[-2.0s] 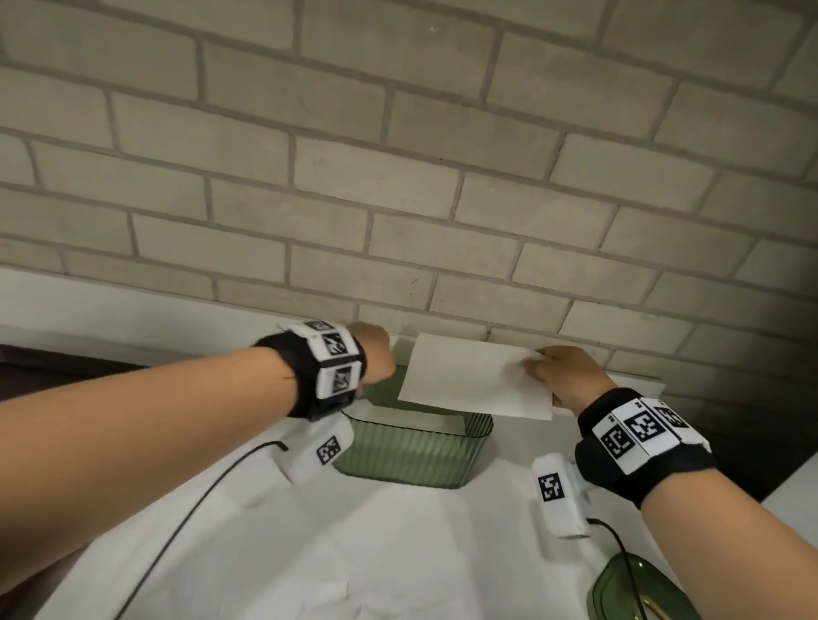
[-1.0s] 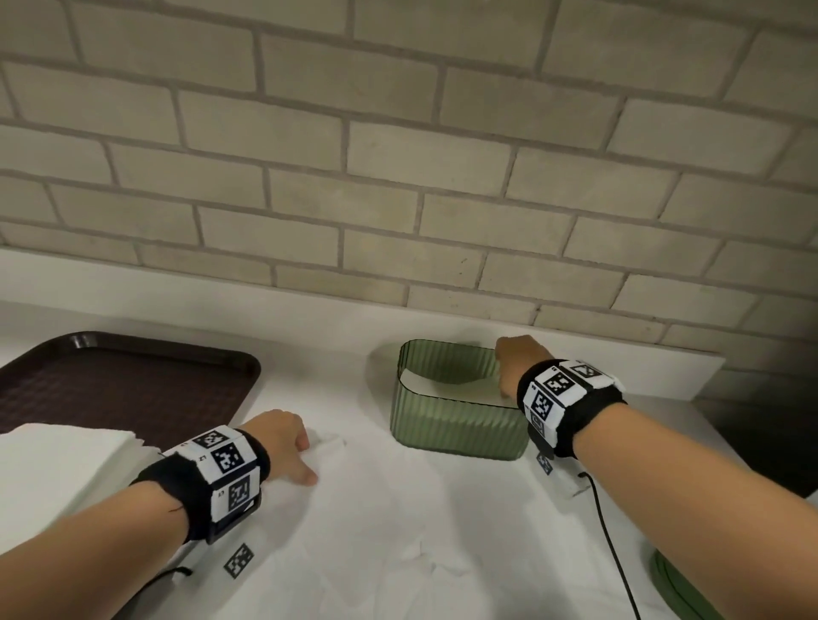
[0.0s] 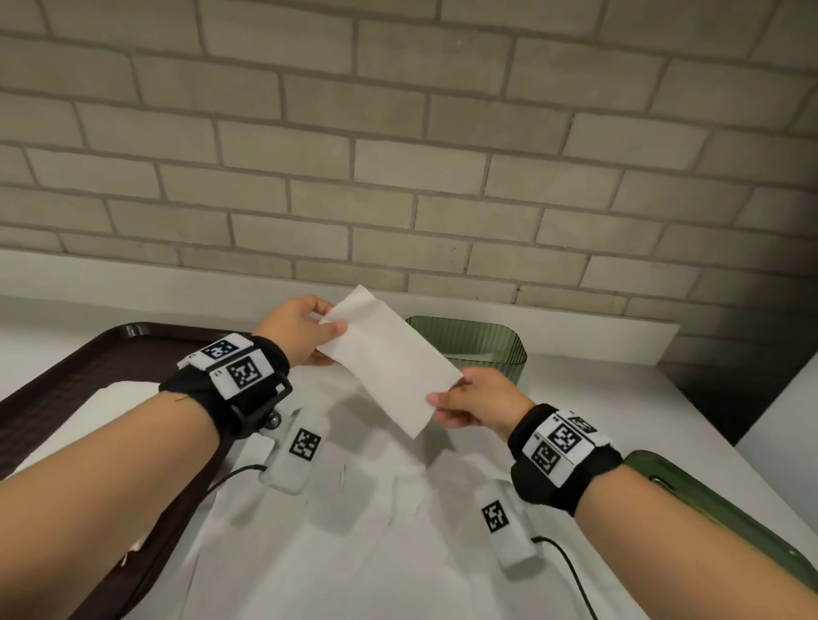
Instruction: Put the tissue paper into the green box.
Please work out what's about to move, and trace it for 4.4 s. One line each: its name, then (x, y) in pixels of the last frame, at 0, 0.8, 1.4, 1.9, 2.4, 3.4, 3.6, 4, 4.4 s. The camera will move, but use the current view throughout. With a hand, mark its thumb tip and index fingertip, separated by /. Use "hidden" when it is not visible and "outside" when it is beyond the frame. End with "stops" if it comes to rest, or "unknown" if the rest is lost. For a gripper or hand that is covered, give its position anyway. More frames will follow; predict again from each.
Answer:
white tissue sheet: (390, 359) (466, 324) (461, 350) (438, 363) (432, 358) (458, 358) (458, 358) hidden hidden
white tissue sheet: hidden hidden hidden hidden hidden (389, 461) (385, 430) (443, 372) (494, 353)
left hand: (343, 321)/(338, 319) (423, 292)/(423, 301) (377, 478)/(370, 441) (370, 486)/(367, 462) (371, 486)/(373, 456) (384, 429)/(382, 412) (390, 371)/(389, 360) (348, 417)/(325, 403) (377, 462)/(361, 429)
right hand: (428, 402)/(434, 396) (507, 318)/(505, 318) (489, 336)/(500, 332) (456, 366)/(461, 353) (453, 366)/(448, 345) (407, 445)/(399, 414) (401, 410)/(419, 415) (453, 357)/(473, 338) (496, 321)/(507, 302)

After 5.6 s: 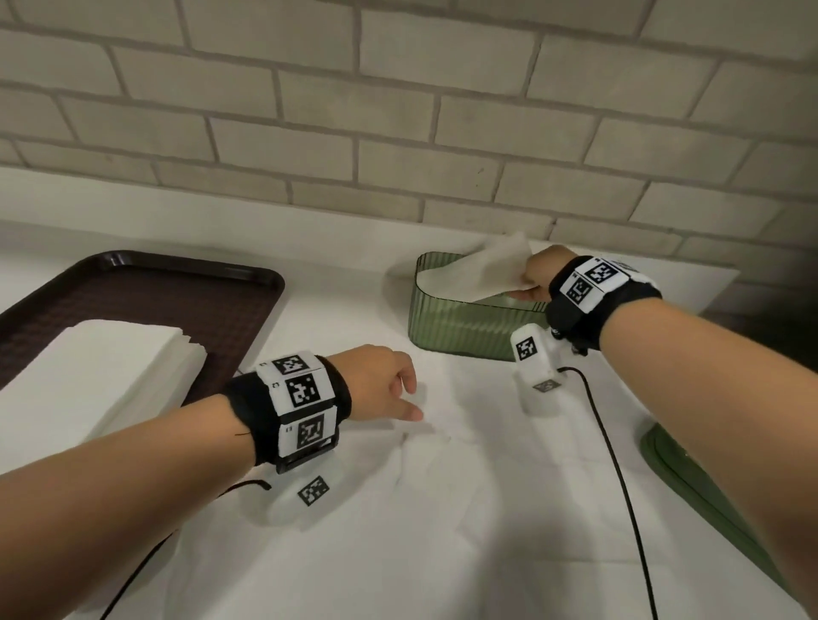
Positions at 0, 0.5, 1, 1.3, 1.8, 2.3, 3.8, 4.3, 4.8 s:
white tissue sheet: (479, 272) (477, 279) (474, 285) (467, 301) (467, 301) (467, 301) (467, 301) (467, 301) hidden
white tissue sheet: hidden hidden hidden hidden hidden hidden (761, 479) (557, 301) (487, 282)
white tissue sheet: hidden hidden hidden hidden hidden (572, 537) (558, 485) (423, 424) (373, 381)
left hand: (425, 414)/(413, 390) (523, 537)/(473, 489) (494, 498)/(479, 491) (500, 505)/(486, 465) (511, 538)/(514, 482) (496, 548)/(518, 454) (504, 415)/(497, 423) (352, 356)/(360, 375) (313, 342)/(331, 356)

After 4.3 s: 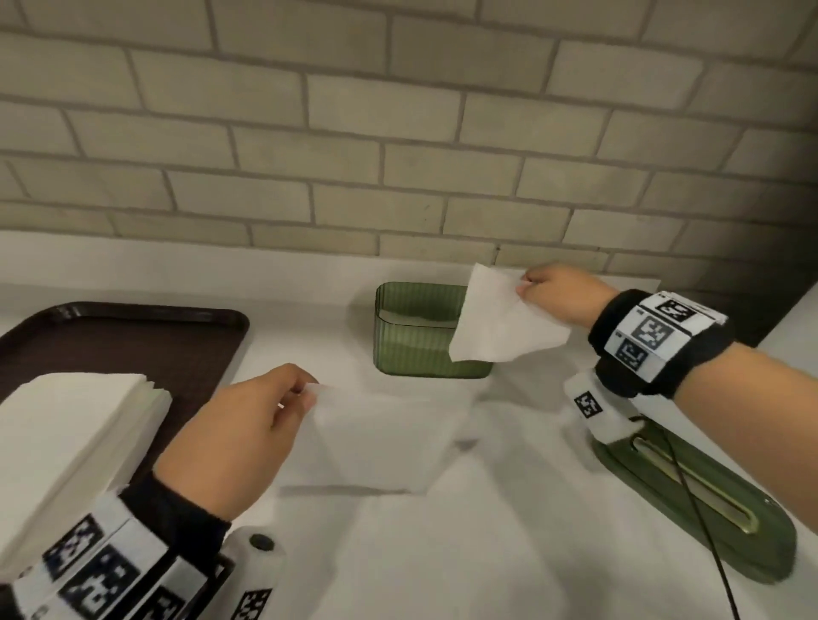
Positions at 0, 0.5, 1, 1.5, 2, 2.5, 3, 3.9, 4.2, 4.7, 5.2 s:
white tissue sheet: (502, 318) (442, 307) (433, 314) (436, 319) (430, 326) hidden hidden hidden hidden hidden hidden
white tissue sheet: (383, 438) (336, 404) (333, 367) (409, 256) (423, 279) (450, 312) (438, 317) (433, 307) (436, 319) (421, 323) (401, 321)
white tissue sheet: hidden hidden hidden hidden hidden hidden hidden hidden (511, 481) (498, 482) (435, 405)
left hand: (316, 383)/(323, 399) (278, 374)/(296, 386) (268, 308)/(285, 310) (352, 252)/(358, 253) (365, 269)/(370, 276) (404, 275)/(402, 272) (425, 417)/(415, 402) (443, 523)/(437, 453) (450, 506)/(449, 454) (446, 432)/(446, 436) (375, 367)/(377, 377)
right hand: (518, 283)/(517, 290) (445, 283)/(461, 289) (437, 300)/(439, 302) (452, 314)/(446, 297) (471, 319)/(475, 320) (487, 303)/(495, 283) (480, 313)/(470, 288) (489, 298)/(472, 290) (480, 306)/(471, 300) (462, 327)/(456, 314) (421, 334)/(419, 322)

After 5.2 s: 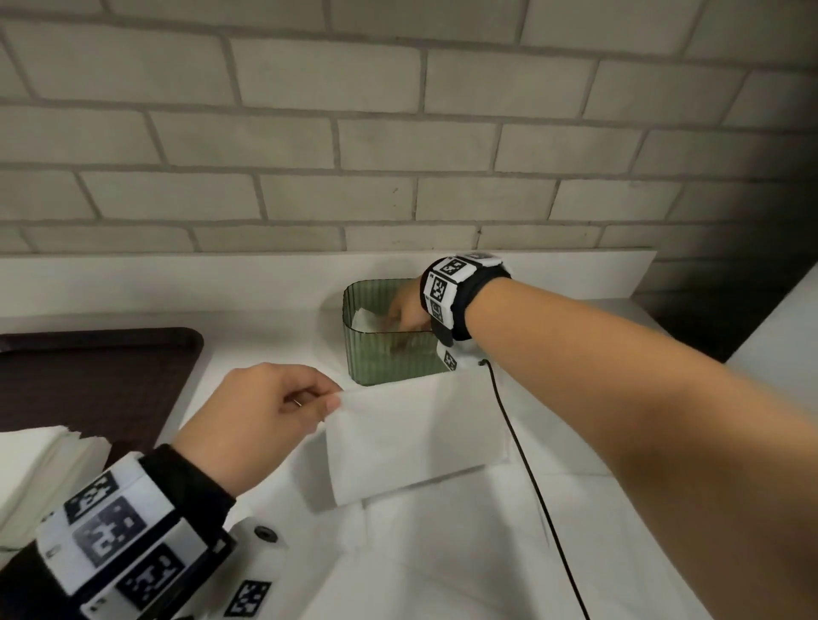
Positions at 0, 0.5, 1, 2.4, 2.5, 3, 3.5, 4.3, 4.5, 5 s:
white tissue sheet: (415, 432) (355, 298) (416, 298) (432, 325) (419, 335) stops
left hand: (339, 395)/(343, 407) (264, 265)/(274, 277) (373, 265)/(365, 261) (419, 320)/(386, 303) (424, 306)/(383, 298) (413, 439)/(399, 414) outside/(295, 613) outside outside outside
right hand: (399, 336)/(398, 322) (406, 274)/(386, 287) (462, 302)/(475, 274) (544, 500)/(531, 457) (555, 526)/(537, 472) outside/(544, 559) outside outside outside outside

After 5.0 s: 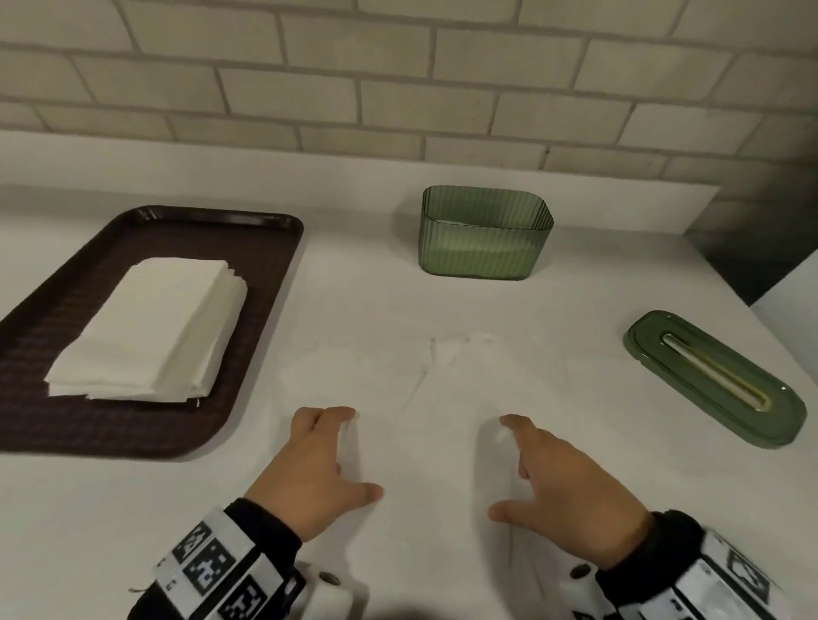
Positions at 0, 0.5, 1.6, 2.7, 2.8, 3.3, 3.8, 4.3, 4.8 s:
white tissue sheet: (432, 470) (432, 470) (526, 242) (490, 218) stops
white tissue sheet: hidden hidden hidden hidden hidden (496, 363) (506, 360) (503, 300) (480, 220)
left hand: (388, 483)/(357, 402) (378, 486)/(359, 398) (454, 215)/(446, 199) (462, 197)/(451, 188) (463, 200)/(456, 193) (487, 357)/(490, 330) (489, 354)/(481, 346) (484, 254)/(480, 250) (477, 145)/(483, 143)
right hand: (477, 502)/(492, 409) (481, 502)/(479, 429) (604, 244)/(597, 235) (530, 195)/(531, 190) (540, 203)/(537, 204) (573, 422)/(572, 385) (570, 426)/(574, 390) (561, 404)/(575, 384) (561, 455)/(573, 425)

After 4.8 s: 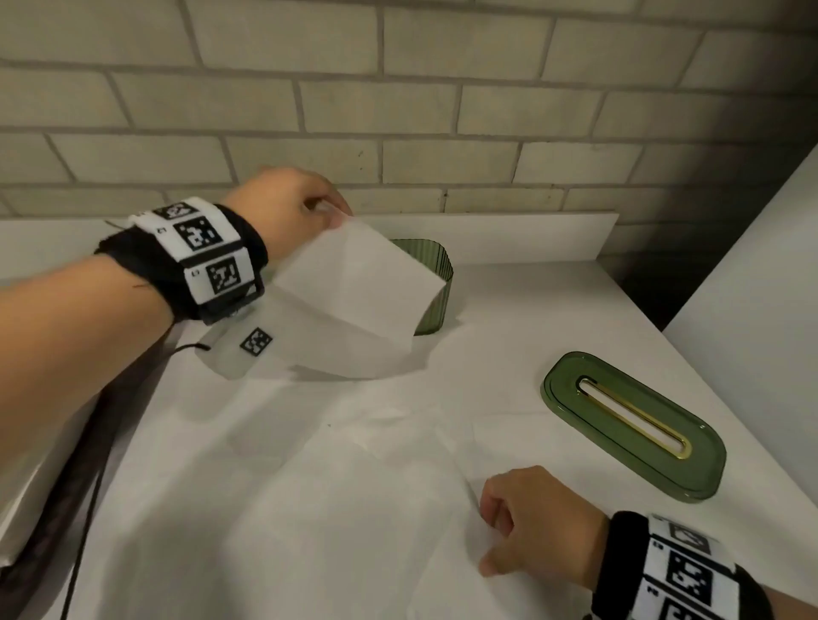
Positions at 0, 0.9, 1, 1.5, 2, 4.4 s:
white tissue sheet: (355, 291) (368, 206) (364, 227) (362, 269) (363, 271) (383, 280)
white tissue sheet: (467, 543) (485, 426) (511, 367) (471, 258) (469, 237) (484, 319)
left hand: (338, 210)/(348, 206) (327, 166)/(328, 159) (323, 190)/(326, 185) (340, 256)/(334, 238) (322, 283)/(298, 251) (342, 284)/(341, 270)
right hand: (472, 563)/(482, 524) (509, 393)/(507, 393) (513, 332)/(501, 332) (489, 232)/(498, 229) (506, 229)/(515, 223) (514, 289)/(505, 297)

